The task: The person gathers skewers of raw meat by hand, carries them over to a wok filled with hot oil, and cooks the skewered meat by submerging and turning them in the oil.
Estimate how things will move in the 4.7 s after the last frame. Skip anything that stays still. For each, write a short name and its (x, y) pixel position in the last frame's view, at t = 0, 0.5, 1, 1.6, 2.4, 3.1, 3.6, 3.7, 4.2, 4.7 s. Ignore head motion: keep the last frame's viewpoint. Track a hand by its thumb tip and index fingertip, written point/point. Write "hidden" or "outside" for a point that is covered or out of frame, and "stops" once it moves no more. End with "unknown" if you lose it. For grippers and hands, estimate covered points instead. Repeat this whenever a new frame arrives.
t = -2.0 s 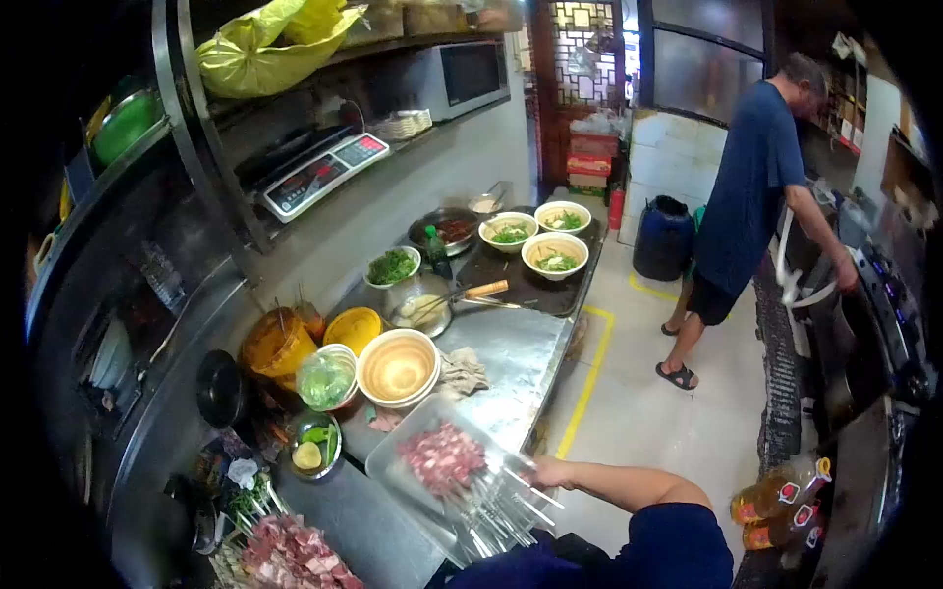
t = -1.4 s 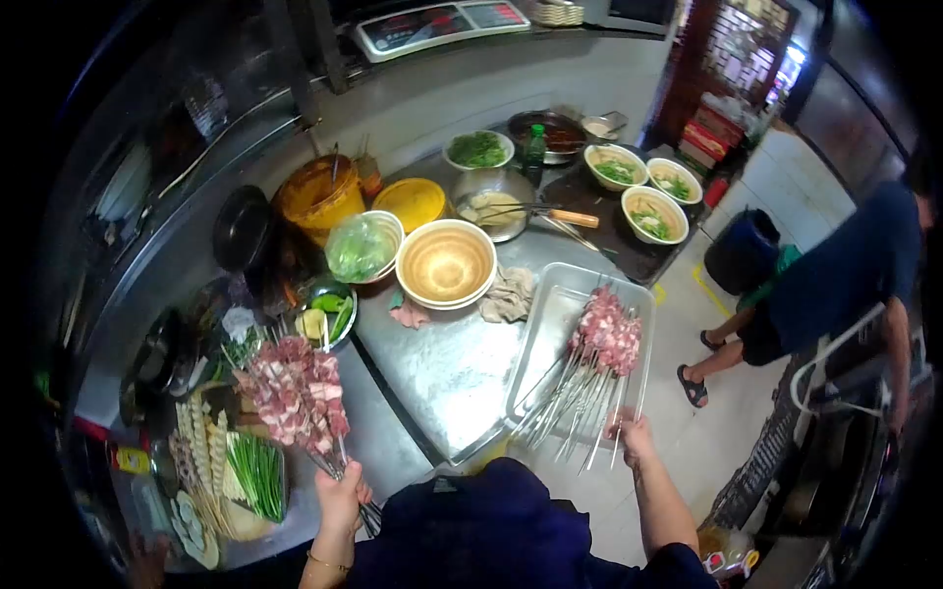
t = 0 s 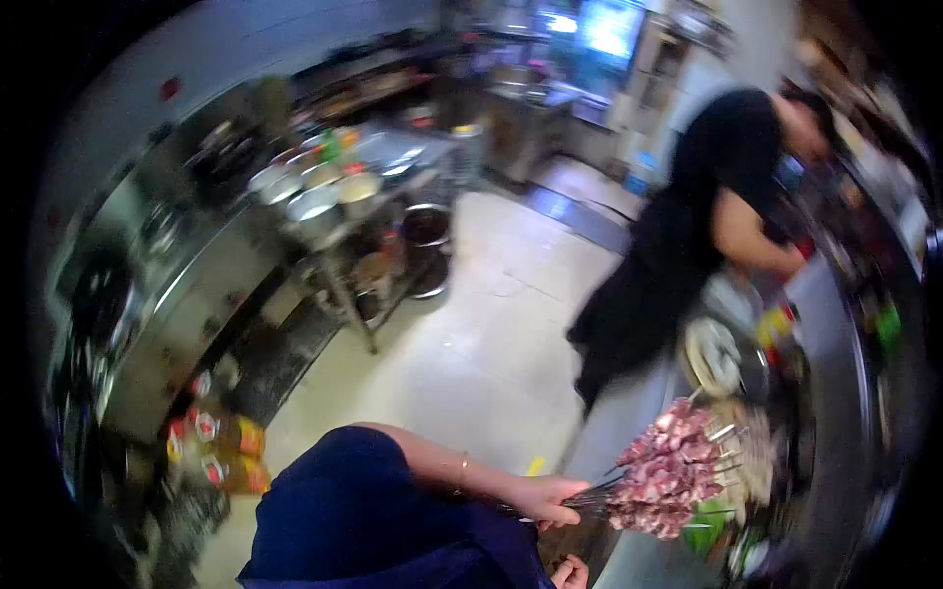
bunch of raw meat skewers: (656, 479) (407, 273) (192, 328) (138, 305) (108, 289) (114, 302) stops
left hand: (575, 523)/(591, 507) (444, 340)/(438, 339) (219, 340)/(221, 341) (145, 273)/(147, 274) (115, 278)/(118, 278) (123, 291)/(126, 288) (118, 294)/(120, 295) (115, 295)/(118, 295) (102, 344)/(103, 340) (116, 305)/(121, 306)
right hand: (571, 561)/(570, 557) (430, 406)/(427, 389) (233, 380)/(232, 374) (147, 294)/(147, 293) (115, 287)/(116, 287) (121, 283)/(122, 288) (124, 285)/(126, 287) (124, 281)/(127, 286) (151, 270)/(154, 274) (208, 231)/(211, 227)

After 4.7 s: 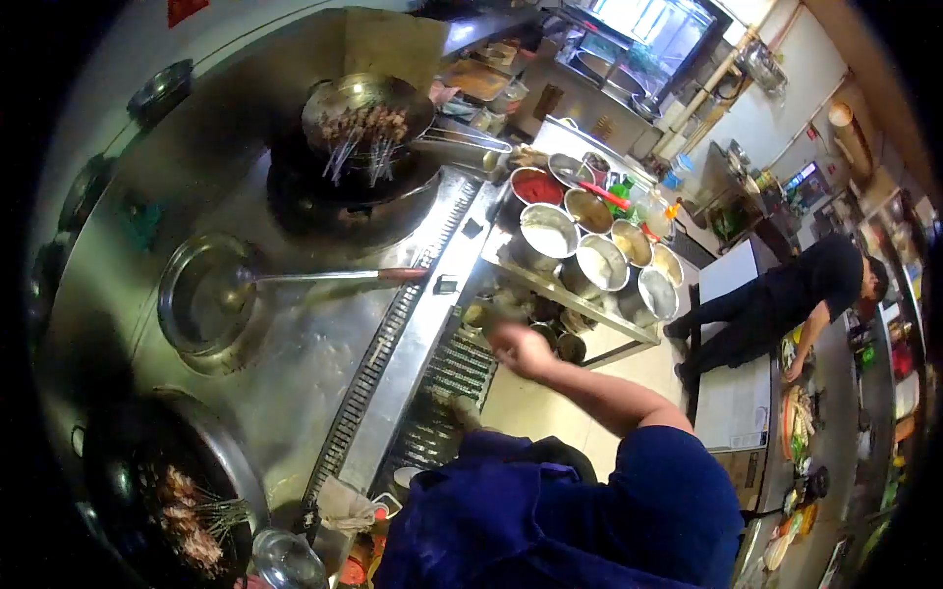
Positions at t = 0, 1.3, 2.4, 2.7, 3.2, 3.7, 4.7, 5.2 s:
large black wok with oil: (159, 498) (159, 498) (159, 498) (159, 498) (159, 498) (159, 498) (165, 511) (167, 524)
long red-handled stove lighter: (592, 190) hidden hidden hidden hidden (465, 328) (383, 418) (281, 458)
left hand: (230, 534)/(232, 525) (391, 473)/(394, 465) (386, 474)/(385, 466) (387, 515)/(383, 509) (359, 528)/(359, 514) (362, 528)/(345, 529) (245, 575)/(242, 582) outside
right hand: (500, 354)/(494, 343) (591, 274)/(574, 261) (517, 338)/(504, 324) (499, 339)/(484, 327) (486, 353)/(473, 339) (481, 372)/(467, 357) (412, 443)/(403, 430) (309, 464)/(284, 450)

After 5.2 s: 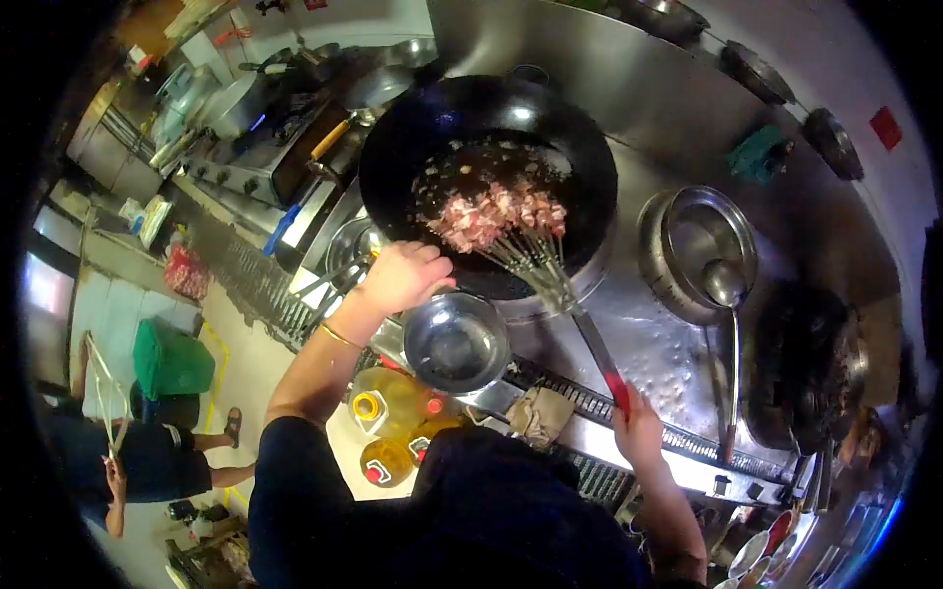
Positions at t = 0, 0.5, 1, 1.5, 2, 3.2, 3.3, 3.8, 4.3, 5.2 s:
large black wok with oil: (488, 186) (483, 167) (476, 151) (480, 154) (477, 153) (495, 186) (497, 188) (502, 182) stops
long red-handled stove lighter: (604, 365) (548, 268) (548, 235) (557, 233) hidden (632, 419) (636, 428) (640, 523) (653, 543) outside
left hand: (450, 285)/(437, 274) (453, 236)/(440, 222) (447, 206)/(432, 195) (454, 209)/(444, 193) (449, 205)/(436, 192) (471, 294)/(458, 286) (475, 303)/(463, 294) (427, 422)/(424, 419) (475, 384)/(486, 377) (552, 435)/(555, 446)
right hand: (619, 411)/(631, 384) (564, 295)/(567, 279) (514, 219)/(519, 218) (519, 219)/(523, 216) (512, 219)/(516, 216) (635, 460)/(648, 439) (639, 472)/(651, 453) (639, 558)/(650, 536) (649, 571)/(662, 553) outside

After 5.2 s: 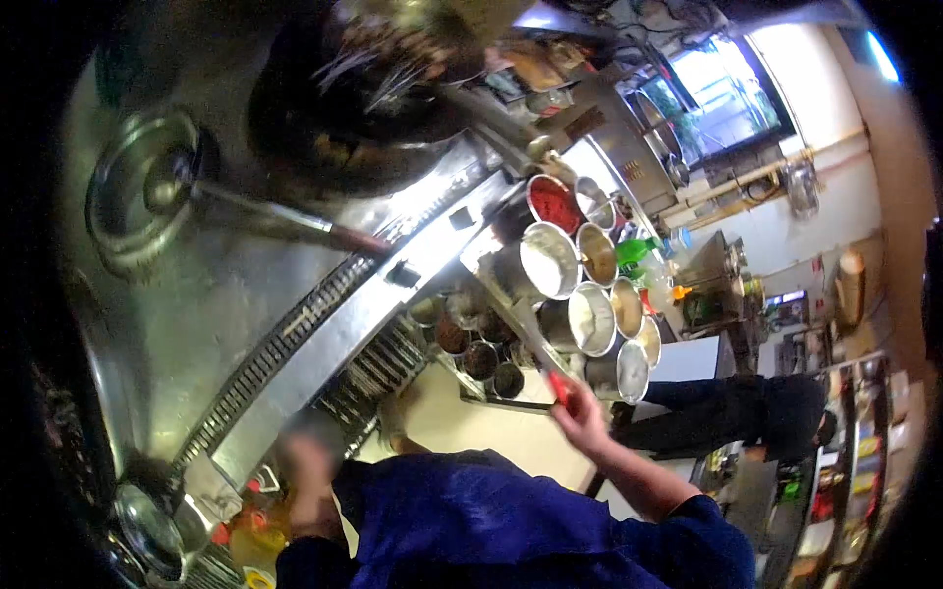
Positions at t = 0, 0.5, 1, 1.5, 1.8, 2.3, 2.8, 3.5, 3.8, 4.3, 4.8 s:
long red-handled stove lighter: (545, 368) (588, 291) (617, 233) stops
left hand: (291, 428)/(306, 428) (263, 508)/(274, 502) (327, 574)/(332, 565) (317, 568)/(321, 560) (311, 573)/(308, 563) (292, 539)/(298, 530) (250, 526)/(256, 516) (257, 469)/(263, 442) (264, 491)/(263, 455) (233, 500)/(238, 487) (242, 495)/(237, 496)
right hand: (552, 412)/(563, 381) (602, 198)/(609, 179) (766, 527)/(740, 536) (763, 549)/(706, 579) (742, 537)/(696, 575) (329, 353)/(319, 326) (318, 322)/(320, 294) (311, 333)/(315, 308) (315, 338)/(320, 312) (314, 337)/(323, 311) (321, 331)/(327, 309)

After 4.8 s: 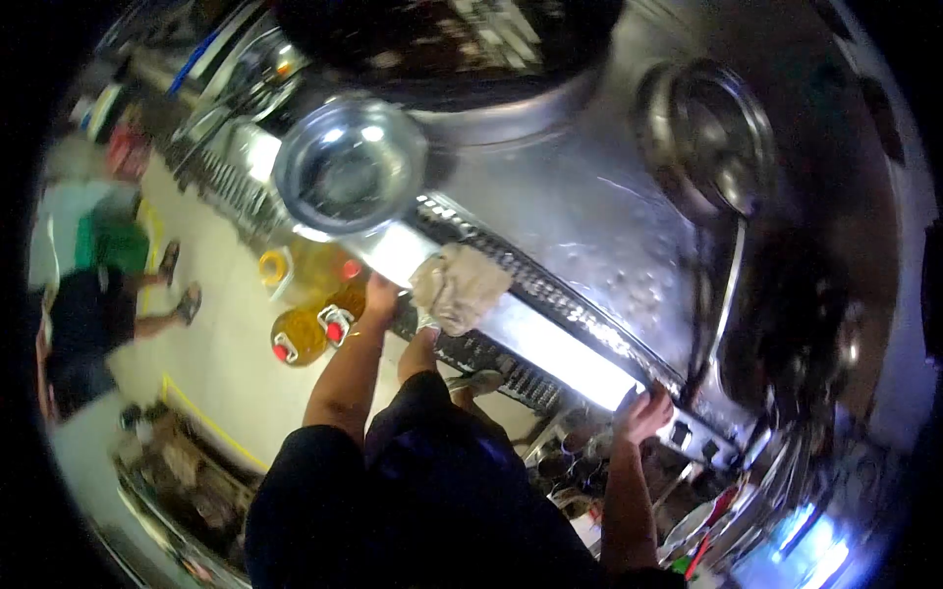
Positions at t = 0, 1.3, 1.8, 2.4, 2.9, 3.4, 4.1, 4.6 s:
large black wok with oil: (449, 37) (449, 37) (449, 37) outside outside outside outside outside
long red-handled stove lighter: (703, 548) (717, 549) (644, 489) (623, 400) (605, 412) (609, 363) (561, 241) (480, 47)
left hand: (401, 276)/(394, 264) (468, 340)/(501, 312) (486, 372)/(500, 328) (350, 110)/(351, 80) (359, 43)/(324, 42) outside outside outside
right hand: (645, 390)/(657, 385) (700, 560)/(707, 562) (627, 530)/(649, 516) (572, 463)/(592, 446) (555, 476)/(576, 461) (569, 425)/(587, 405) (563, 327)/(590, 284) (495, 65)/(500, 65)

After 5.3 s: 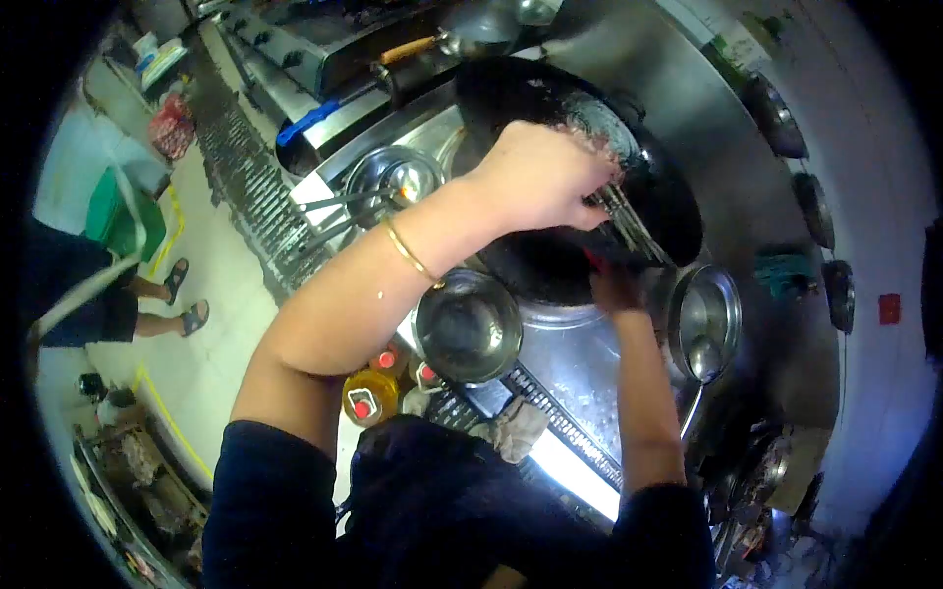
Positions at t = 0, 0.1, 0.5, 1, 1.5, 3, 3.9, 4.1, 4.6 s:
bunch of raw meat skewers: (604, 177) (604, 177) (604, 177) (604, 177) (604, 177) (573, 176) (574, 229) (578, 234) (584, 224)
large black wok with oil: (579, 159) (581, 162) (584, 181) (578, 204) (589, 223) (579, 189) (562, 187) (564, 189) (573, 194)
long red-handled stove lighter: (595, 261) (626, 309) (580, 424) (577, 470) (541, 524) hidden hidden hidden hidden
left hand: (601, 217)/(576, 186) (597, 222)/(574, 191) (570, 261)/(547, 237) (552, 286)/(530, 273) (549, 265)/(520, 251) (553, 286)/(526, 252) (525, 311)/(503, 285) (525, 315)/(510, 285) (566, 281)/(570, 280)
right hand: (595, 274)/(600, 253) (630, 343)/(642, 324) (559, 466)/(583, 447) (556, 503)/(575, 490) (547, 545)/(559, 533) (596, 250)/(609, 238) (635, 317)/(635, 315) stops

